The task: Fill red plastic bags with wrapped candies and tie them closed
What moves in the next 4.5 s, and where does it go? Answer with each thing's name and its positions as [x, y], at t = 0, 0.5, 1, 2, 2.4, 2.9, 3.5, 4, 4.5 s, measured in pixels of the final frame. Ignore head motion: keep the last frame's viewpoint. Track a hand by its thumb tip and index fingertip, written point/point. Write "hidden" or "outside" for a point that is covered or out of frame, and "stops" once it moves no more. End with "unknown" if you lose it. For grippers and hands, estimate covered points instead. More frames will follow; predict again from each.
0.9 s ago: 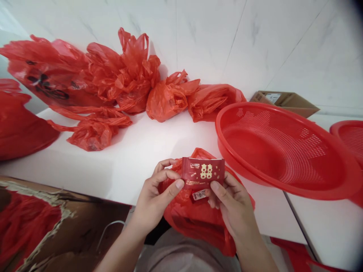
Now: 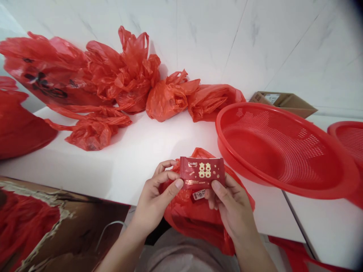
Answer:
dark red candy packet with gold characters: [202, 172] [202, 170] [202, 172] [201, 173] [201, 173] [201, 173] [201, 173] [199, 178] [201, 181]
right hand: [213, 180]/[208, 182] [212, 177]/[208, 184] [212, 180]/[207, 183] [211, 181]/[206, 182] [211, 180]/[206, 185] [212, 180]/[206, 183] [210, 181]/[206, 182] [201, 186]/[198, 176] [207, 182]/[202, 181]

